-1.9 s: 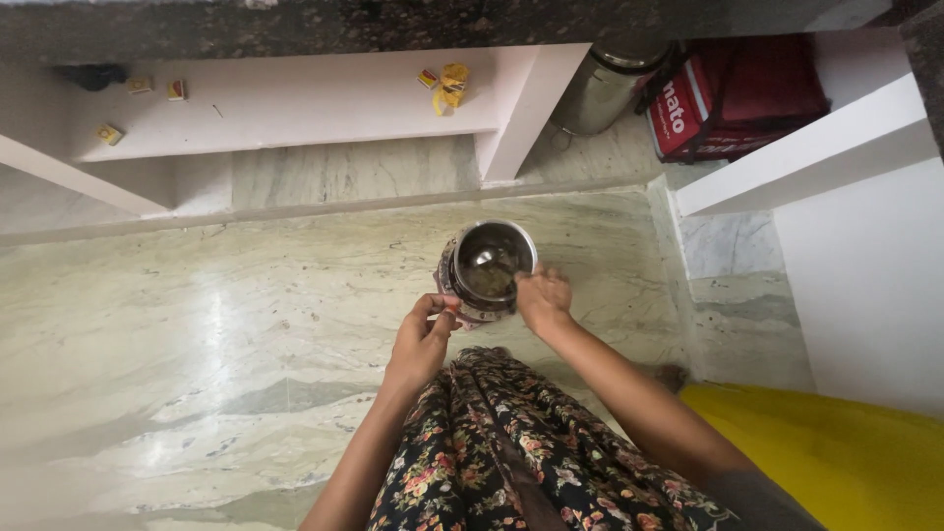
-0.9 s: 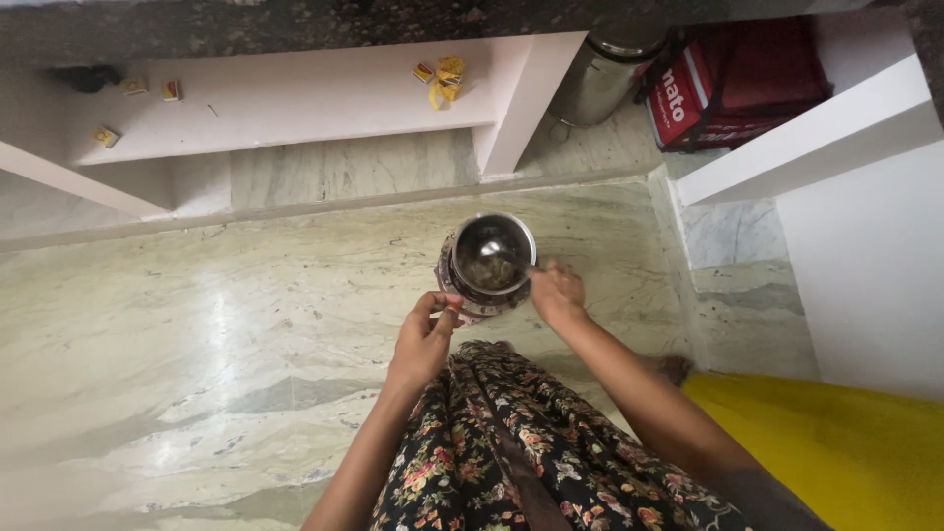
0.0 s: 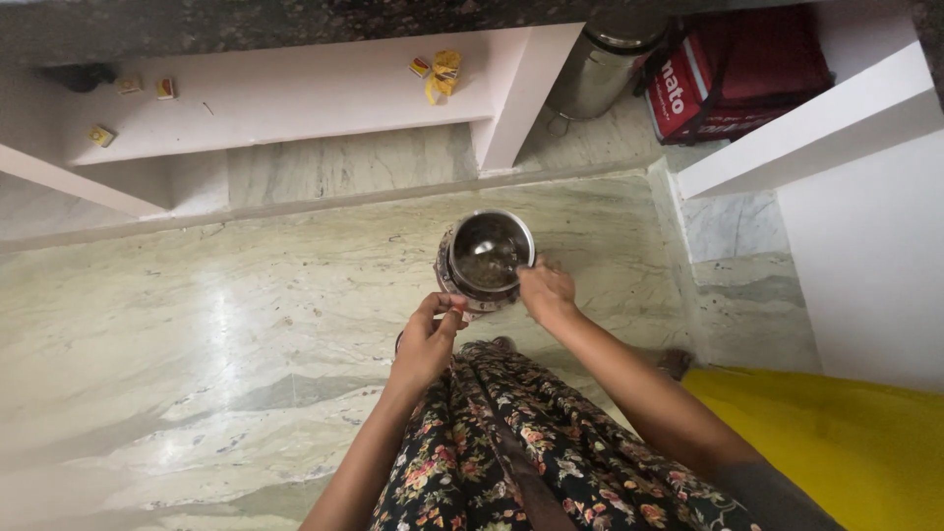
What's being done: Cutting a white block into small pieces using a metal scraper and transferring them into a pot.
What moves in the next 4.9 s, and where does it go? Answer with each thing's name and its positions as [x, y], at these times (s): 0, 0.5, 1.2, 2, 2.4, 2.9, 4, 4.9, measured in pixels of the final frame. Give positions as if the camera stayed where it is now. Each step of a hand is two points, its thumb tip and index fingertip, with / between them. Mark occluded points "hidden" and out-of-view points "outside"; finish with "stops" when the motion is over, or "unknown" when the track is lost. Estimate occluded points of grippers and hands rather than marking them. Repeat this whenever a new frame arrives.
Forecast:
steel ladle: [501, 260] [496, 257] [519, 258] [501, 263] [523, 275] [522, 276] [514, 261] [514, 281]
right hand: [527, 280]/[524, 279] [533, 284]/[522, 276] [541, 282]/[542, 278] [531, 287]/[525, 281] [554, 294]/[550, 293] [553, 302]/[549, 298] [538, 281]/[534, 277] [552, 313]/[545, 295]

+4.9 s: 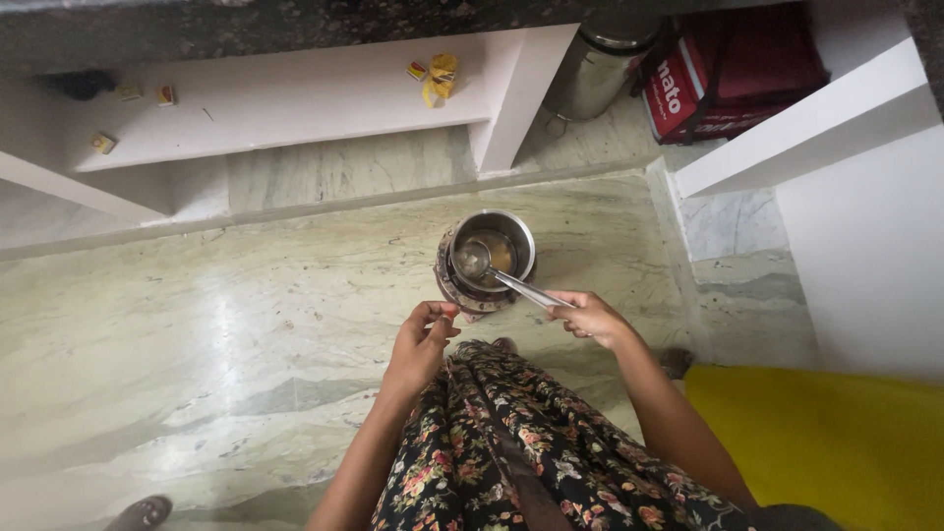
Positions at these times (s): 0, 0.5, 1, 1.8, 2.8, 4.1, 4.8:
steel ladle: [510, 282] [516, 284] [492, 253] [512, 267] [511, 265] [504, 265] [504, 261]
right hand: [549, 312]/[542, 294] [555, 322]/[550, 304] [535, 285]/[519, 268] [539, 292]/[537, 289] [536, 285]/[535, 282] [525, 285]/[523, 283] [524, 283]/[524, 283]

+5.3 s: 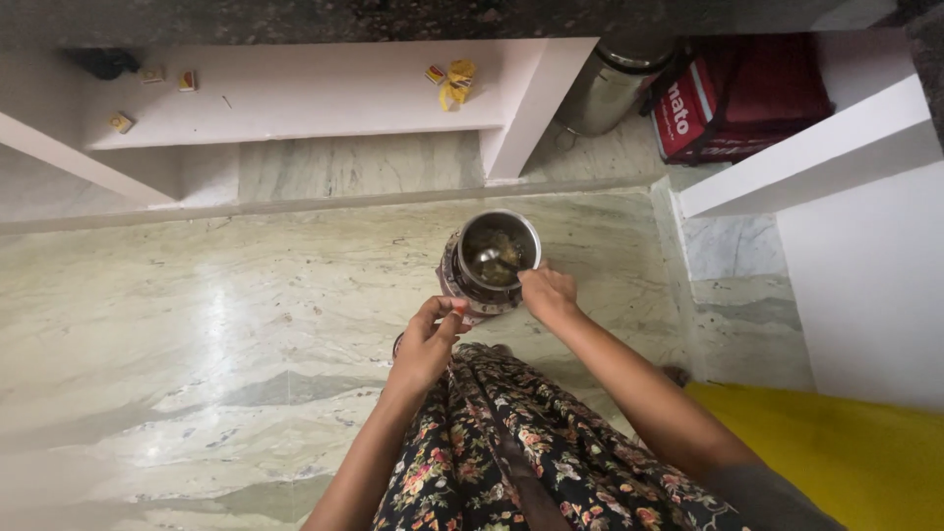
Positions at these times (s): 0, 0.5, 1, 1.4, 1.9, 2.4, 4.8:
left hand: [456, 314]/[464, 305] [457, 315]/[466, 307] [460, 316]/[468, 309] [460, 316]/[468, 307] [458, 316]/[467, 310] [460, 320]/[468, 314] [483, 307]/[487, 308]

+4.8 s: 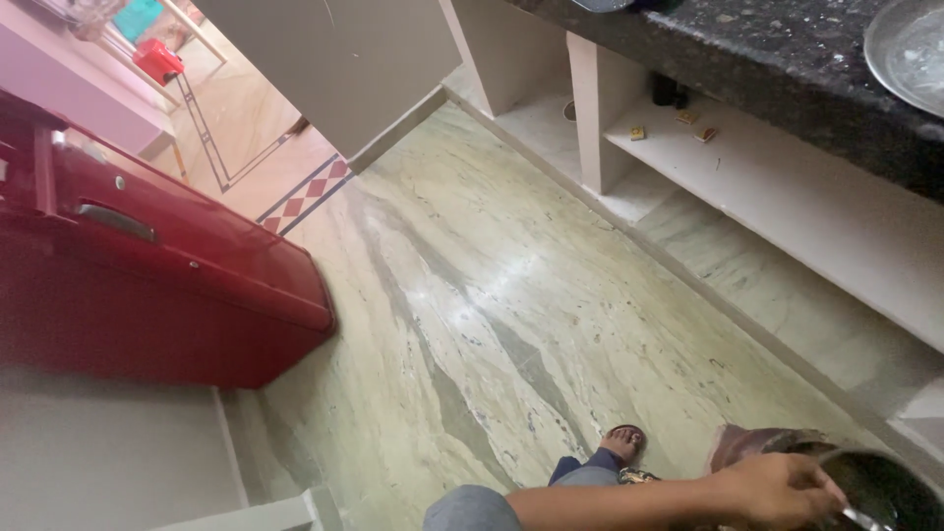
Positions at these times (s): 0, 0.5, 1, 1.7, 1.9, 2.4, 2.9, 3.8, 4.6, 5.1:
steel ladle: hidden hidden hidden outside outside outside [885, 528] outside outside [841, 528]
left hand: [832, 501]/[827, 509] outside outside outside outside [830, 521]/[839, 526] [822, 507]/[831, 513] [825, 502]/[832, 507] [811, 517]/[822, 521] [809, 525]/[815, 529]

